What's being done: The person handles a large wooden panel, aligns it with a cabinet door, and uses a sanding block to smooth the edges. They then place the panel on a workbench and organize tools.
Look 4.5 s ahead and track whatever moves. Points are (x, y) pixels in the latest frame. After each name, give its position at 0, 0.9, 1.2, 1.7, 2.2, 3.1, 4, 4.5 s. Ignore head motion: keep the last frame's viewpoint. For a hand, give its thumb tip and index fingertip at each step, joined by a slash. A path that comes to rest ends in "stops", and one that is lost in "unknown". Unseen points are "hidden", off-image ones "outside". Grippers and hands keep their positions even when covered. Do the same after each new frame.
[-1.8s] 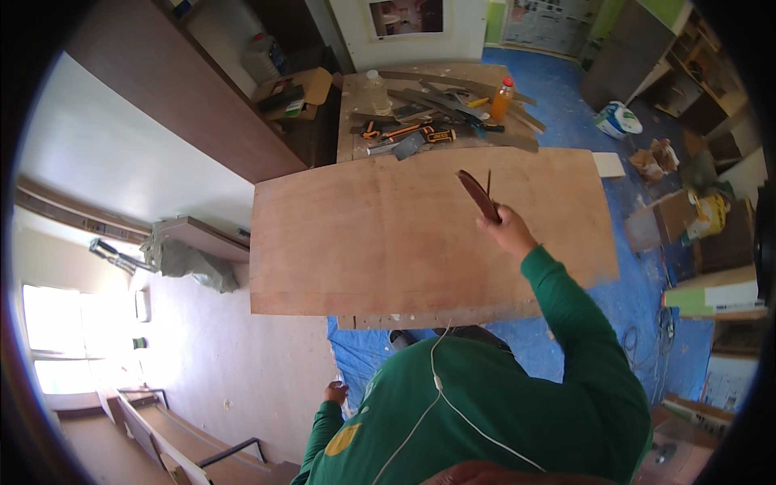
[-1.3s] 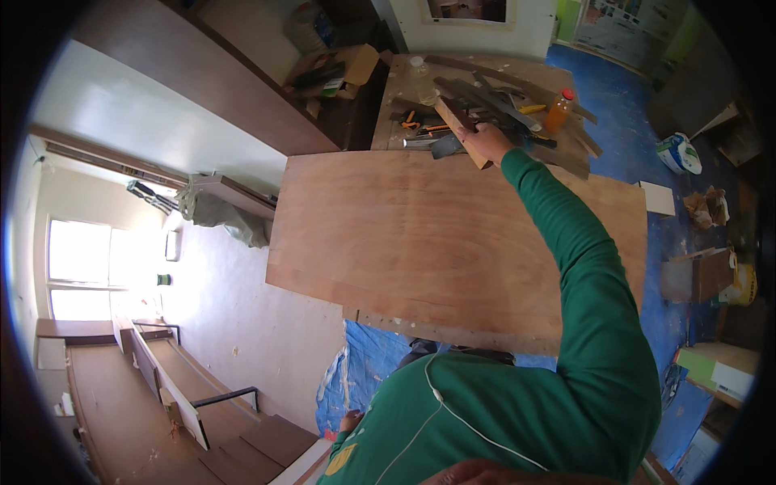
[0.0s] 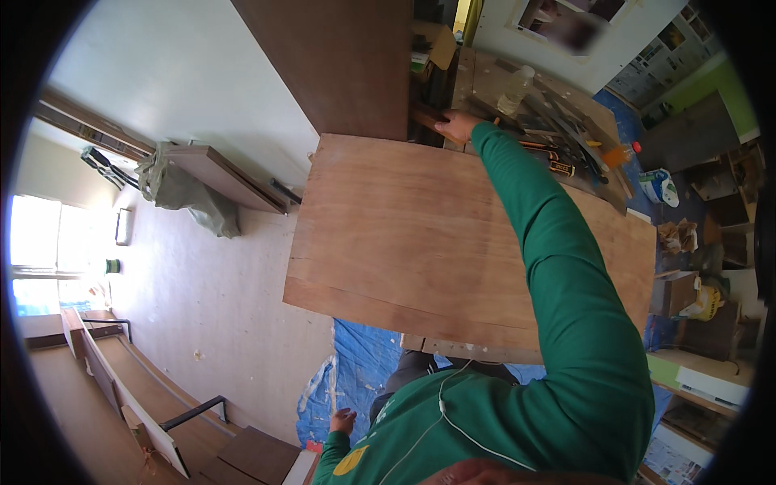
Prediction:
left hand: (354, 410)/(349, 408) (349, 395)/(346, 394) (344, 374)/(346, 372) (346, 333)/(343, 332) (355, 350)/(358, 341) (431, 354)/(440, 343) (435, 347)/(438, 338) (480, 353)/(481, 347)
right hand: (433, 123)/(439, 116) (470, 140)/(476, 123) (500, 301)/(511, 316) (508, 401)/(507, 413) (523, 389)/(517, 397) (495, 444)/(490, 446) (496, 444)/(489, 445) (485, 450)/(478, 449)

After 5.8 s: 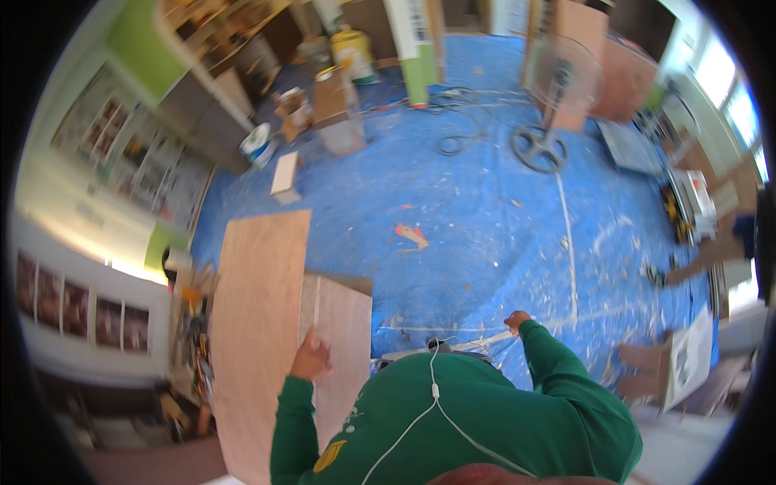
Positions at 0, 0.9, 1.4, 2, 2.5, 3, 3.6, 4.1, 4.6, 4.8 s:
left hand: (326, 346)/(330, 333) (383, 415)/(383, 407) (308, 417)/(320, 396) outside outside (321, 398)/(320, 392) (387, 438)/(387, 441) (382, 430)/(379, 429) stops
right hand: (502, 325)/(505, 326) (500, 316)/(505, 320) (490, 305)/(496, 309) (499, 312)/(503, 315) (493, 305)/(498, 307) (490, 305)/(495, 306) stops

